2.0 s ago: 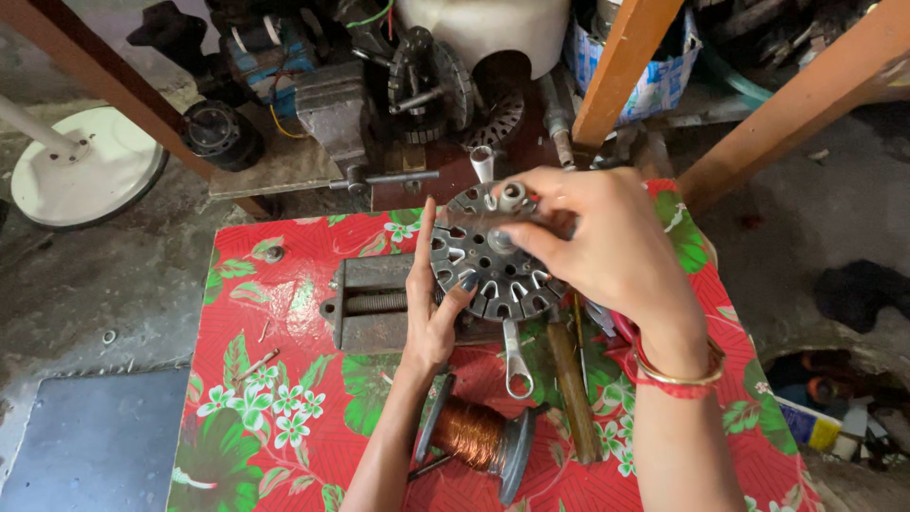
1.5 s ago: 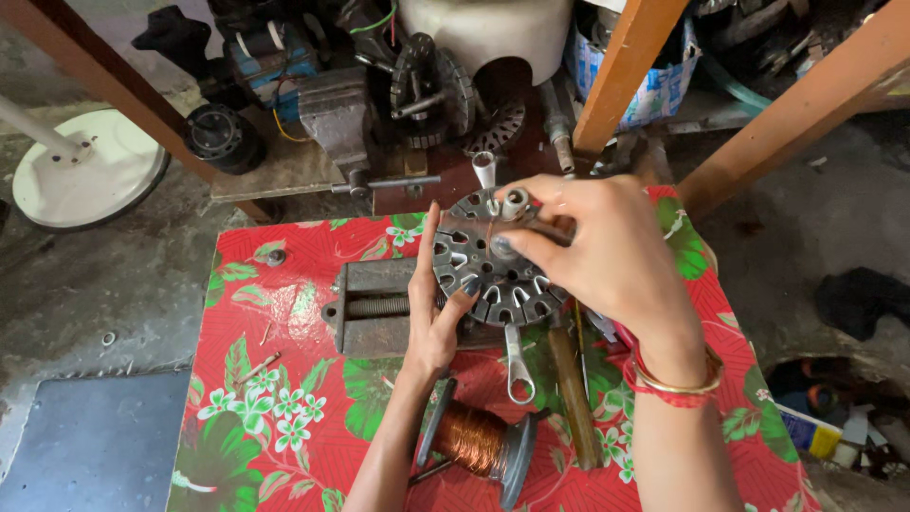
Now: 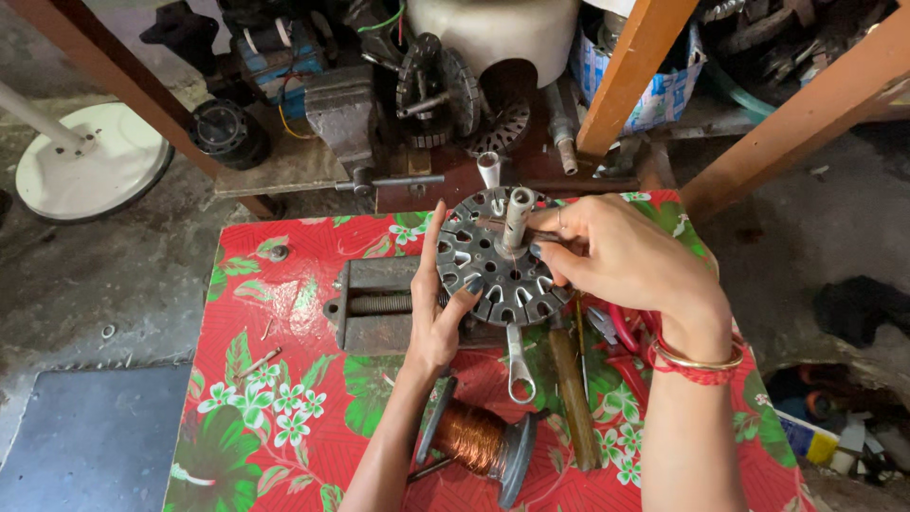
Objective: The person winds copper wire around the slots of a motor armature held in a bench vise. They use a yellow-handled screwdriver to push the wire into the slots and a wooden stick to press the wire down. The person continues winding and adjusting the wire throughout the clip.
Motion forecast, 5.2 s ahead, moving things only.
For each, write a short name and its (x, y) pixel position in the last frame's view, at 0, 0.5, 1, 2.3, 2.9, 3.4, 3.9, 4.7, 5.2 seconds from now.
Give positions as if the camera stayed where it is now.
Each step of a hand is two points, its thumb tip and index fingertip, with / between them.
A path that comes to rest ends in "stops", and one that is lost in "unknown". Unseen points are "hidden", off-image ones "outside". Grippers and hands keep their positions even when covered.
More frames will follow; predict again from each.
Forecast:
brown sandpaper strip: (529, 232) (495, 229) (516, 232) (521, 238) (520, 234) (517, 235) (518, 239) (521, 229) (522, 239)
right hand: (542, 254)/(513, 232) (507, 252)/(495, 226) (495, 240)/(507, 224) (521, 237)/(521, 237) (533, 249)/(520, 231) (525, 243)/(517, 219) (530, 246)/(517, 227) (528, 240)/(526, 225) (531, 251)/(529, 234)

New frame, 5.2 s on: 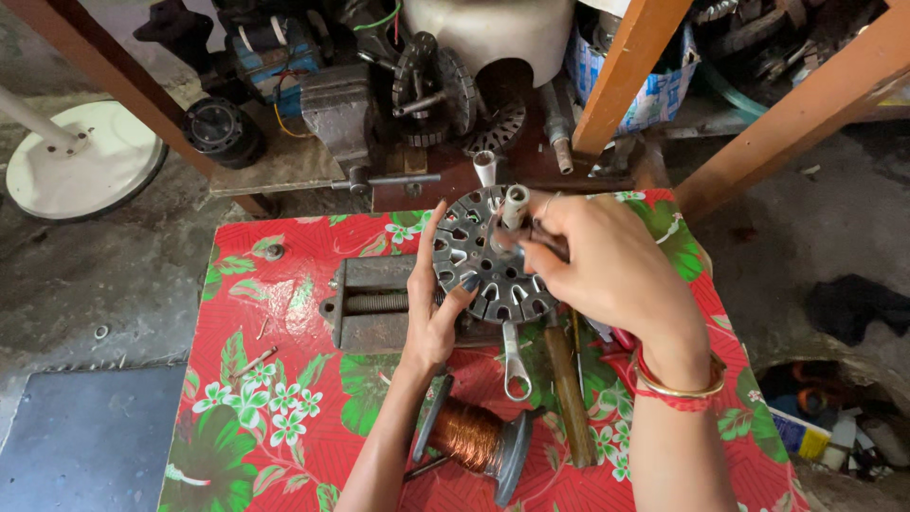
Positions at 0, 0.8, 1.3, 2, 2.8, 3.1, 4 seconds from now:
brown sandpaper strip: (518, 238) (527, 217) (526, 231) (525, 239) (524, 212) (524, 206) (526, 238)
right hand: (527, 250)/(525, 233) (527, 232)/(514, 205) (542, 244)/(524, 217) (542, 249)/(520, 226) (530, 232)/(512, 192) (539, 230)/(521, 187) (541, 245)/(524, 218)

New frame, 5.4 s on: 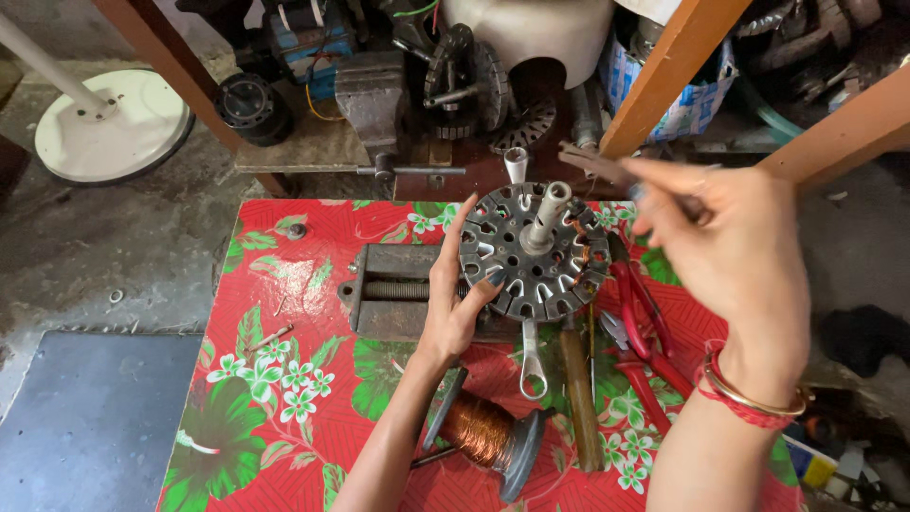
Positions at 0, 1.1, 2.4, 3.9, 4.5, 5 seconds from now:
brown sandpaper strip: (609, 169) (600, 259) (541, 222) (594, 191) (576, 241) (564, 270)
right hand: (635, 197)/(615, 174) (622, 263)/(622, 241) (560, 224)/(568, 212) (610, 194)/(614, 170) (583, 221)/(555, 159) (564, 238)/(541, 200)

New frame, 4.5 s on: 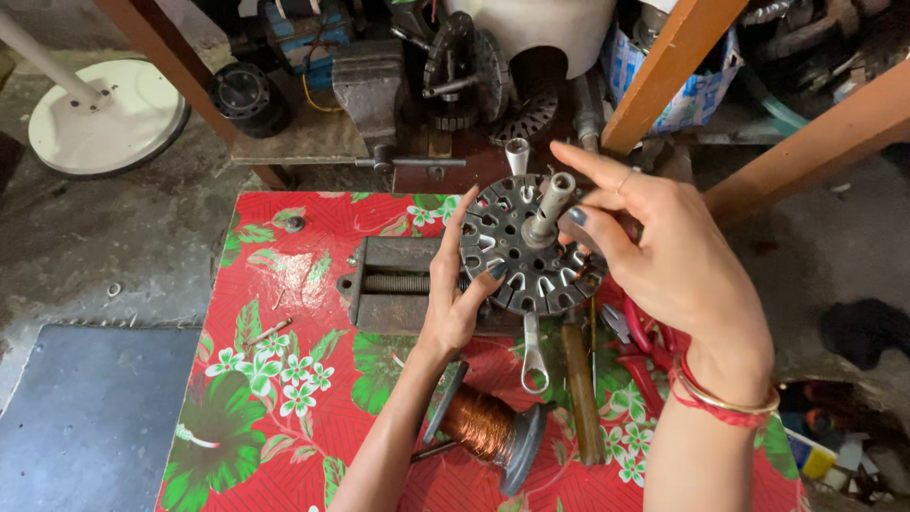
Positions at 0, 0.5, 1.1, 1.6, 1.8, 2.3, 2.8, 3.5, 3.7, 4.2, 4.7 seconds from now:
brown sandpaper strip: (577, 232) (565, 261) (527, 210) (513, 213) (526, 220) (546, 215) (548, 208) (544, 222) (540, 218) (543, 224) (539, 226)
right hand: (585, 212)/(557, 149) (565, 229)/(542, 190) (573, 217)/(550, 203) (541, 252)/(528, 208) (498, 221)/(527, 204) (560, 225)/(555, 178) (561, 224)/(555, 183) (558, 236)/(542, 206) (553, 233)/(537, 207) (564, 235)/(546, 205) (555, 235)/(539, 206)

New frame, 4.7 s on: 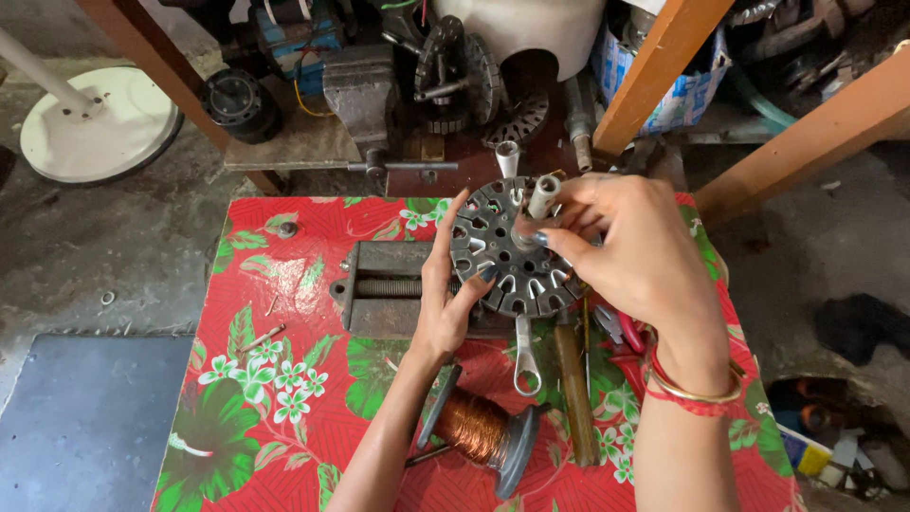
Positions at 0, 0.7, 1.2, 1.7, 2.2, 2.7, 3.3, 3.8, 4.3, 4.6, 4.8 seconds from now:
brown sandpaper strip: (532, 228) (531, 221) (602, 135) hidden hidden hidden hidden hidden hidden hidden hidden
left hand: (487, 283)/(463, 192) (487, 281)/(463, 190) (484, 282)/(463, 192) (488, 257)/(474, 175) (477, 216)/(477, 151) (486, 153)/(496, 128) (489, 157)/(497, 128) stops
right hand: (548, 237)/(531, 208) (549, 236)/(530, 209) (612, 165)/(622, 119) (627, 204)/(622, 188) (554, 152)/(547, 136) (543, 149)/(542, 133) (556, 248)/(553, 231) (551, 257)/(549, 240) (566, 244)/(554, 237) (563, 225)/(541, 215) (572, 222)/(550, 211)

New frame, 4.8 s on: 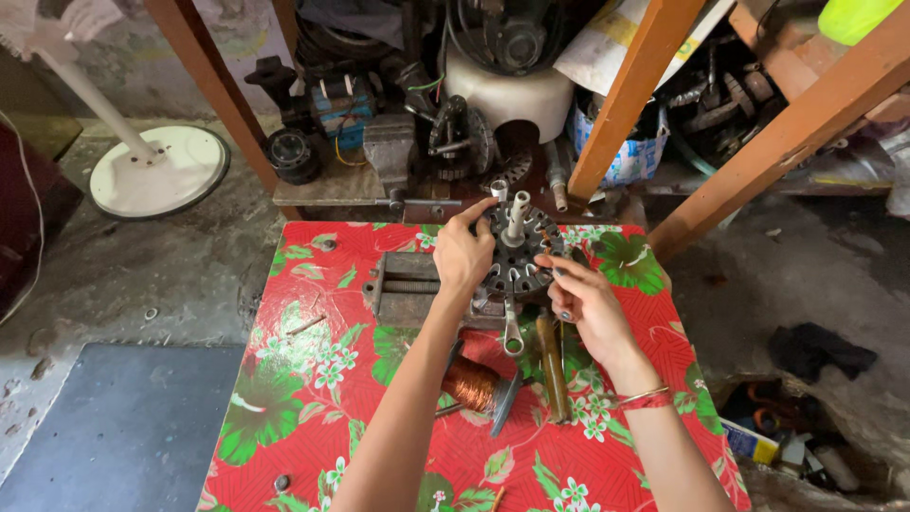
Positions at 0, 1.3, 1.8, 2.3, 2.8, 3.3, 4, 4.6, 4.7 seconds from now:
spool of copper wire: (476, 385) (488, 360) (486, 364) (486, 364) (481, 387) (434, 448) (403, 505) stops
left hand: (484, 220)/(491, 198) (535, 269)/(512, 204) (532, 269)/(509, 206) (536, 268)/(512, 204) stops
right hand: (559, 273)/(540, 263) (570, 267)/(557, 258) (550, 292)/(549, 284) (539, 316)/(536, 301) (582, 356)/(566, 336) (604, 263)/(573, 252) (550, 339)/(581, 272) (571, 301)/(562, 287) (556, 316)/(549, 302)

